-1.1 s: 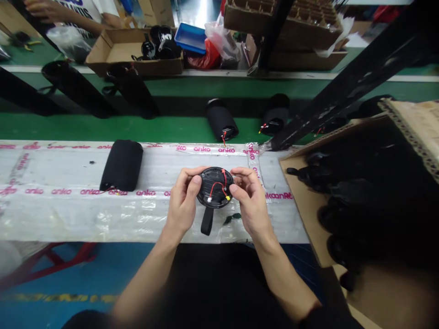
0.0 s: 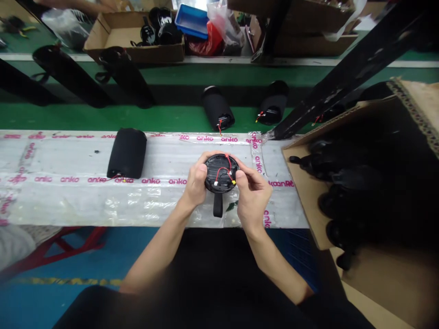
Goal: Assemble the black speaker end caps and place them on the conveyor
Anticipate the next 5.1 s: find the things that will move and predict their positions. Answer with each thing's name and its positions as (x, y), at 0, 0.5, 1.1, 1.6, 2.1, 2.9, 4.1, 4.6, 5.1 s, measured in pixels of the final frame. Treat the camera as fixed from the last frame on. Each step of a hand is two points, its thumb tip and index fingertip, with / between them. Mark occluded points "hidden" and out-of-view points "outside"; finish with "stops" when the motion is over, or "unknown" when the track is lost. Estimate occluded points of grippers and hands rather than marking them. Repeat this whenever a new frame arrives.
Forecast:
black cylindrical speaker with strapped end cap: (221, 174) (219, 182) (217, 182) (247, 92) (215, 74) (208, 66) stops
black cylindrical speaker body: (217, 108) (217, 108) (217, 108) (185, 78) (205, 165) (222, 180) (224, 181) (232, 181) (230, 177)
left hand: (204, 162)/(222, 156) (206, 163)/(224, 155) (200, 128)/(214, 112) (199, 103)/(193, 73) (225, 180)/(196, 150) (223, 193)/(209, 157) (219, 162)/(216, 173) (225, 160)/(213, 161) (226, 157)/(222, 163)
right hand: (236, 168)/(233, 161) (236, 172)/(233, 162) (224, 199)/(233, 160) (225, 126)/(245, 95) (209, 86)/(214, 75) (227, 190)/(232, 161) (238, 168)/(226, 160) (233, 168)/(226, 165) (306, 174)/(300, 171)

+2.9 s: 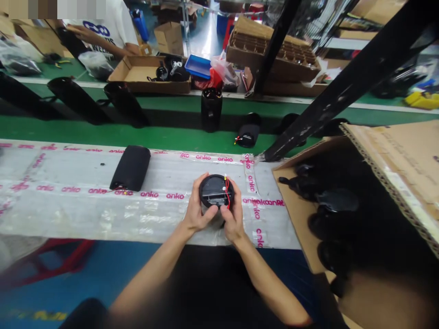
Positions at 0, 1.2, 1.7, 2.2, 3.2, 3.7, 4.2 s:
round black end cap with strap: hidden hidden hidden hidden (240, 204) (262, 186) (255, 187)
left hand: (217, 208)/(206, 175) (215, 179)/(211, 189) (220, 178)/(210, 179) (221, 175)/(217, 180) (233, 190)/(230, 189) (234, 188)/(230, 187) (237, 190)/(236, 192)
right hand: (221, 205)/(227, 179) (231, 186)/(222, 178) (227, 185)/(221, 183) (294, 194)/(289, 192) (246, 217)/(236, 205) (279, 185)/(255, 170) (264, 204)/(253, 170)

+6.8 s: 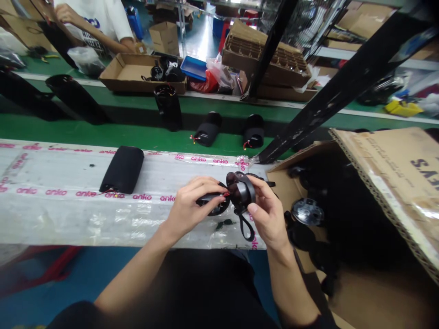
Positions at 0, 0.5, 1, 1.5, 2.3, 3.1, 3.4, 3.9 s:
black cylindrical speaker body: (215, 199) (210, 199) (210, 198) (217, 196) (214, 207) (210, 188) (223, 111) (202, 111)
black cylindrical speaker body: (208, 129) (208, 129) (208, 129) (208, 129) (208, 129) (190, 127) (165, 134) (173, 178)
round black end cap with strap: hidden (216, 195) (210, 192) (218, 191) (215, 206) (211, 183) (224, 97) (202, 97)
left hand: (224, 197)/(228, 193) (222, 203)/(216, 186) (199, 187)/(211, 179) (194, 197)/(203, 189) (203, 187)/(219, 180) (199, 133)/(182, 115) (180, 141)/(164, 100) (187, 185)/(163, 166)
right hand: (244, 204)/(243, 177) (211, 219)/(228, 177) (210, 216)/(231, 174) (230, 203)/(229, 193) (226, 199)/(227, 186) (203, 192)/(217, 173) (208, 127)/(227, 116) (199, 127)/(210, 114)

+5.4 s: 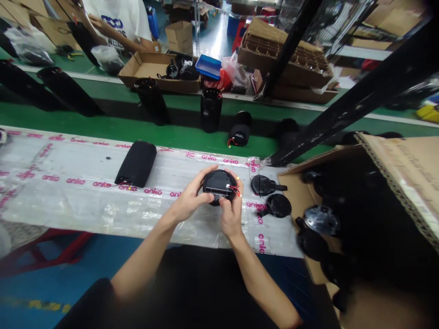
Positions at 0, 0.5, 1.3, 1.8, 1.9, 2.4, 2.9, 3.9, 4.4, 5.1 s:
black cylindrical speaker body: (219, 186) (219, 187) (219, 190) (221, 188) (222, 188) (226, 188) (225, 186) (228, 191) stops
round black end cap with strap: (279, 206) (279, 206) (279, 205) (280, 204) (276, 204) (248, 207) (240, 215) (259, 199) (261, 199) (265, 199)
left hand: (216, 193)/(218, 167) (223, 182)/(228, 172) (216, 173)/(210, 174) (217, 177)/(216, 177) (223, 193)/(222, 186) (236, 184)/(237, 186) (234, 184)/(234, 185) (243, 193)/(247, 187) (239, 192)/(244, 199) (247, 192)/(245, 193)
right hand: (221, 197)/(228, 172) (234, 170)/(233, 174) (227, 176)/(229, 176) (277, 203)/(286, 190) (268, 203)/(285, 190) (242, 209)/(247, 195) (235, 216)/(244, 212) (274, 200)/(257, 180) unknown

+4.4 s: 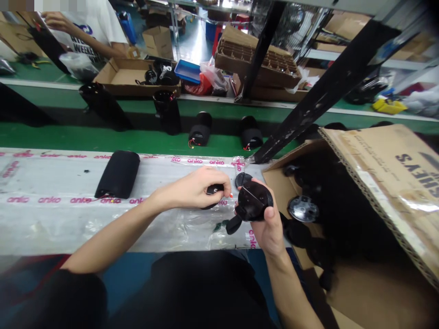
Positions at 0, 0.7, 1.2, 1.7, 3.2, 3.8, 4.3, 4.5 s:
black cylindrical speaker body: (213, 194) (216, 193) (209, 194) (207, 193) (202, 188) stops
round black end cap with strap: (244, 197) (249, 198) (235, 193) (232, 189) (220, 189) (207, 185) (201, 185) (203, 184)
left hand: (223, 193)/(228, 199) (230, 192)/(228, 193) (225, 192)/(221, 186) (224, 191)/(223, 187) (218, 191)/(223, 188) (214, 194)/(211, 179) (194, 180)/(205, 171) (193, 189)/(198, 182)

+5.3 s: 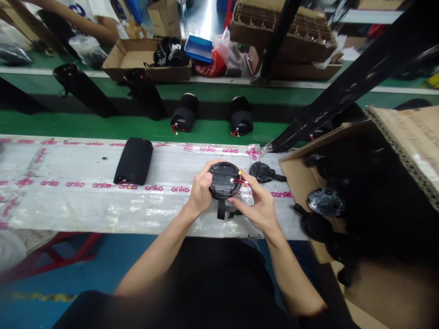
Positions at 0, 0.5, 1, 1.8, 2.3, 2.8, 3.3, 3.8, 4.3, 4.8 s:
black cylindrical speaker body: (224, 184) (215, 173) (207, 96) (198, 95) stops
black cylindrical speaker body: (185, 112) (181, 109) (164, 128) (224, 184) (230, 191) (231, 188) (231, 192) (228, 194) (228, 192) (232, 192)
round black end cap with strap: (224, 179) (216, 166) (206, 82) (198, 76) stops
left hand: (210, 173)/(224, 164) (192, 112)/(173, 101) (177, 131)/(158, 87) (222, 196)/(214, 166) (228, 202)/(217, 177) (235, 185)/(243, 175) (234, 187)/(244, 175) (229, 174)/(224, 176) (234, 176)/(233, 176) (241, 185)/(234, 184)
right hand: (228, 199)/(236, 170) (212, 188)/(220, 164) (202, 103)/(208, 99) (229, 198)/(232, 167) (234, 200)/(241, 177) (245, 196)/(248, 172) (240, 185)/(246, 182) (239, 187)/(241, 179) (240, 183)/(245, 187) (255, 183)/(247, 163)

